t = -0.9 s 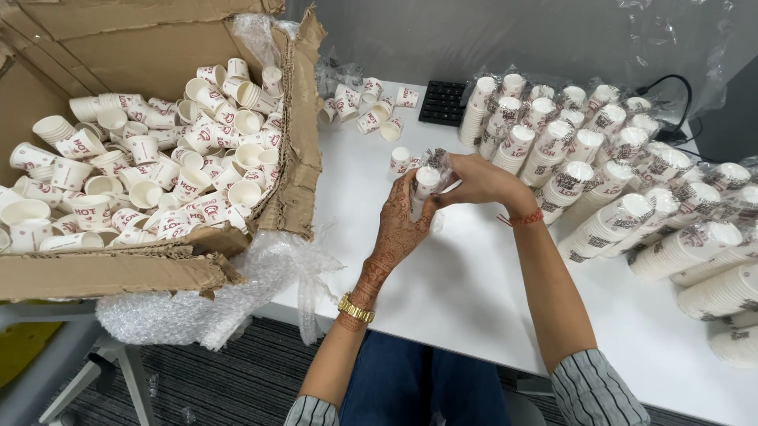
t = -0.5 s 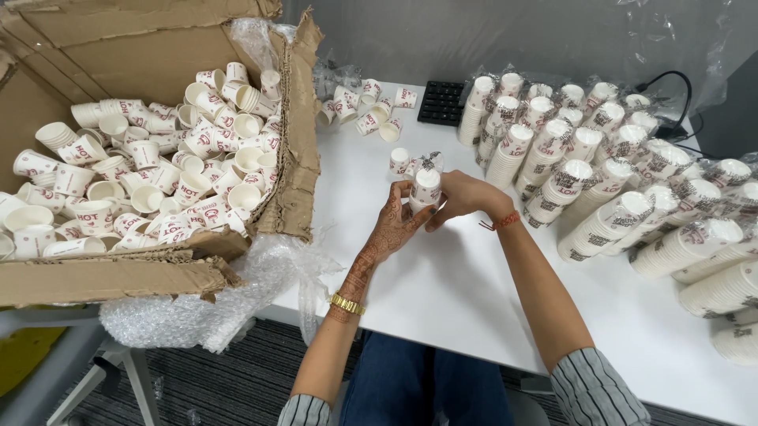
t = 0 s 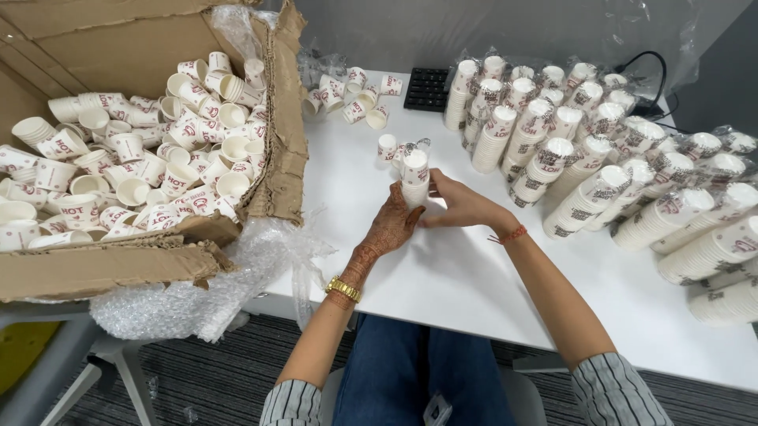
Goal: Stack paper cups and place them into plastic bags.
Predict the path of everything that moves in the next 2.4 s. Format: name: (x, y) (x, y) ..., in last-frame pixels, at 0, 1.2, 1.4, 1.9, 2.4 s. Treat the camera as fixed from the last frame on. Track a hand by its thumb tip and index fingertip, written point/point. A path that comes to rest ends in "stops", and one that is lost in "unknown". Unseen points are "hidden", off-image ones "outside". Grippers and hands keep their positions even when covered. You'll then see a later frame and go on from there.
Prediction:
stack of paper cups in a clear plastic sleeve: (415, 183) (423, 184) (426, 182) (431, 169) (446, 180)
left hand: (422, 207)/(406, 179) (428, 215)/(412, 187) (429, 215)/(415, 190) (428, 192)/(422, 184) (446, 227)/(444, 223)
right hand: (421, 224)/(414, 172) (418, 209)/(427, 172) (418, 206)/(428, 180) (429, 209)/(444, 174) (442, 205)/(469, 174)

